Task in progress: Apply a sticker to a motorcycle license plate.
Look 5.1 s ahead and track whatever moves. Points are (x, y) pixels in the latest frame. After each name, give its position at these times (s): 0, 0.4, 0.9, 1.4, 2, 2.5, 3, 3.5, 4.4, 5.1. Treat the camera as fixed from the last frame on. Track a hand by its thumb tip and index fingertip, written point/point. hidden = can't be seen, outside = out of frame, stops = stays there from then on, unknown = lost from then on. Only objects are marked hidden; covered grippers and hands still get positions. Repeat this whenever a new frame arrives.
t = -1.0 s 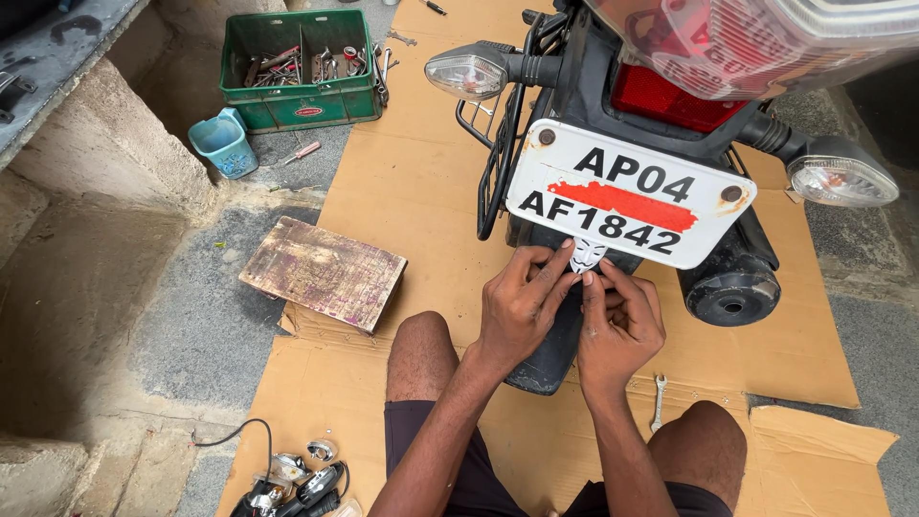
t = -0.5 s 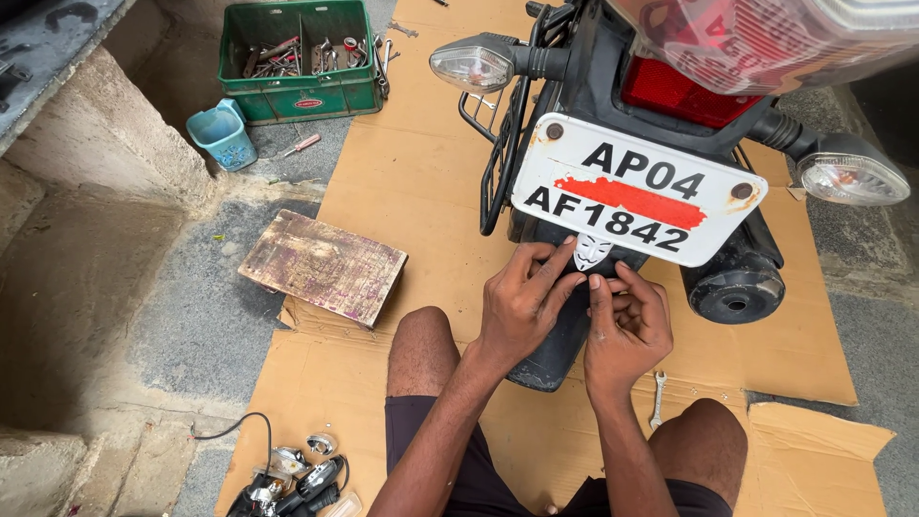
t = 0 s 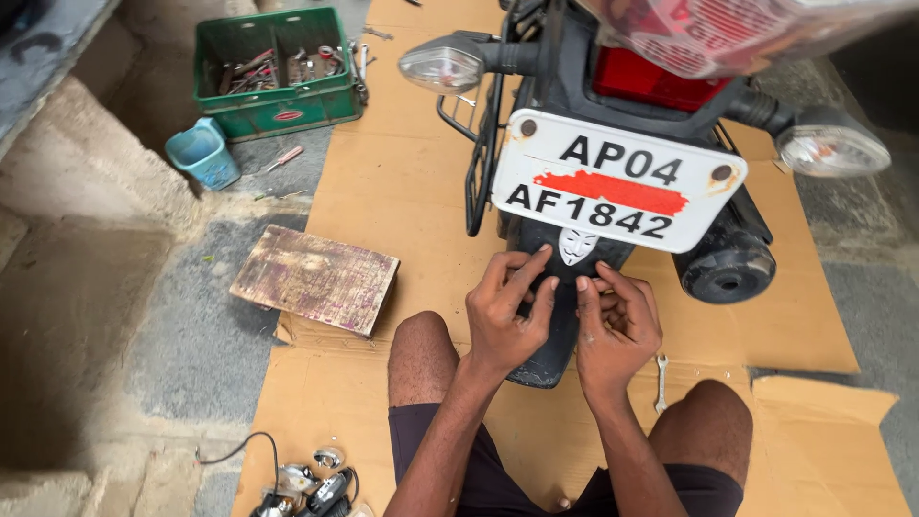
left hand: (554, 280)/(549, 247) (536, 254)/(505, 220) (549, 246)/(520, 211) (547, 249)/(511, 214) (545, 249)/(510, 215) (544, 249)/(515, 216) (412, 397)/(391, 393) outside outside outside
right hand: (585, 280)/(599, 266) (584, 282)/(627, 267) (602, 258)/(634, 244) (593, 258)/(632, 246) (600, 268)/(632, 251) (593, 272)/(622, 255) (604, 328)/(613, 329) outside outside outside

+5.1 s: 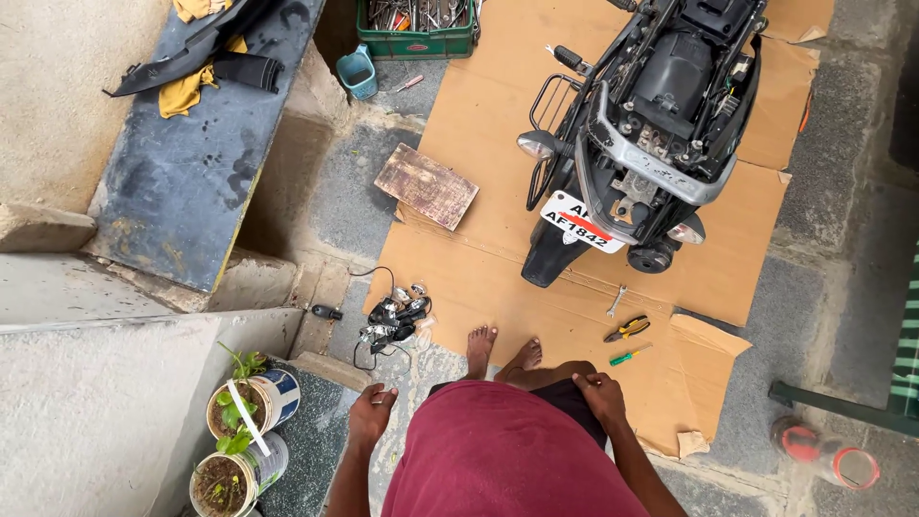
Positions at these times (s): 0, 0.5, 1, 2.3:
right hand: (571, 373)/(584, 377) (569, 377)/(579, 378) (569, 383)/(576, 384) (653, 346)/(654, 340)

